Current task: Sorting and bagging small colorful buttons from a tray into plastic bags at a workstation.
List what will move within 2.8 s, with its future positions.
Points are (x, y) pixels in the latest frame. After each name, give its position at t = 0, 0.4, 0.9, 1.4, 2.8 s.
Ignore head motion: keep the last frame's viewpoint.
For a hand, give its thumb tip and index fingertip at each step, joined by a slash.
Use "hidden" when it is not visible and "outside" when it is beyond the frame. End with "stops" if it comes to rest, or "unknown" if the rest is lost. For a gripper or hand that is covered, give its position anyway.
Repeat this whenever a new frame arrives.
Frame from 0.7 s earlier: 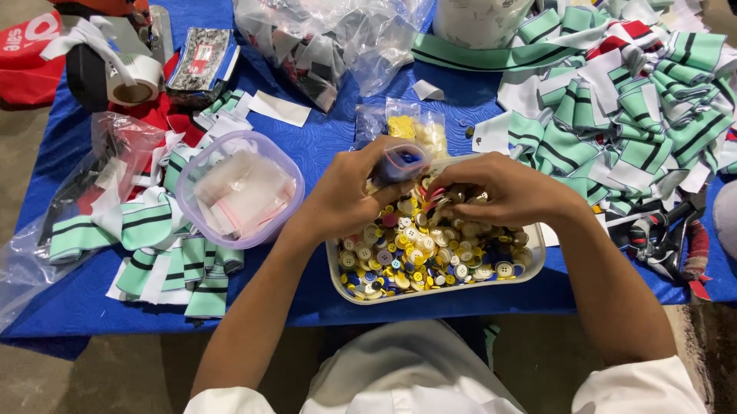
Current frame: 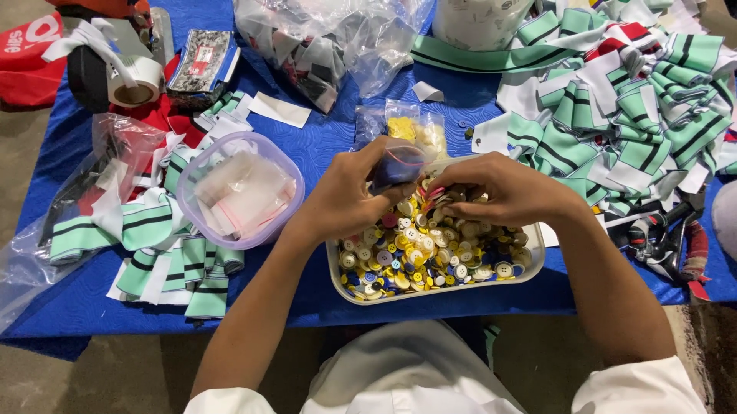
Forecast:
left hand: (414, 194)/(420, 150) (415, 195)/(418, 151) (420, 196)/(422, 158) (416, 196)/(416, 169) (418, 187)/(417, 153)
right hand: (445, 205)/(426, 196) (445, 207)/(428, 195) (447, 201)/(427, 189) (449, 188)/(426, 183) (472, 190)/(428, 179)

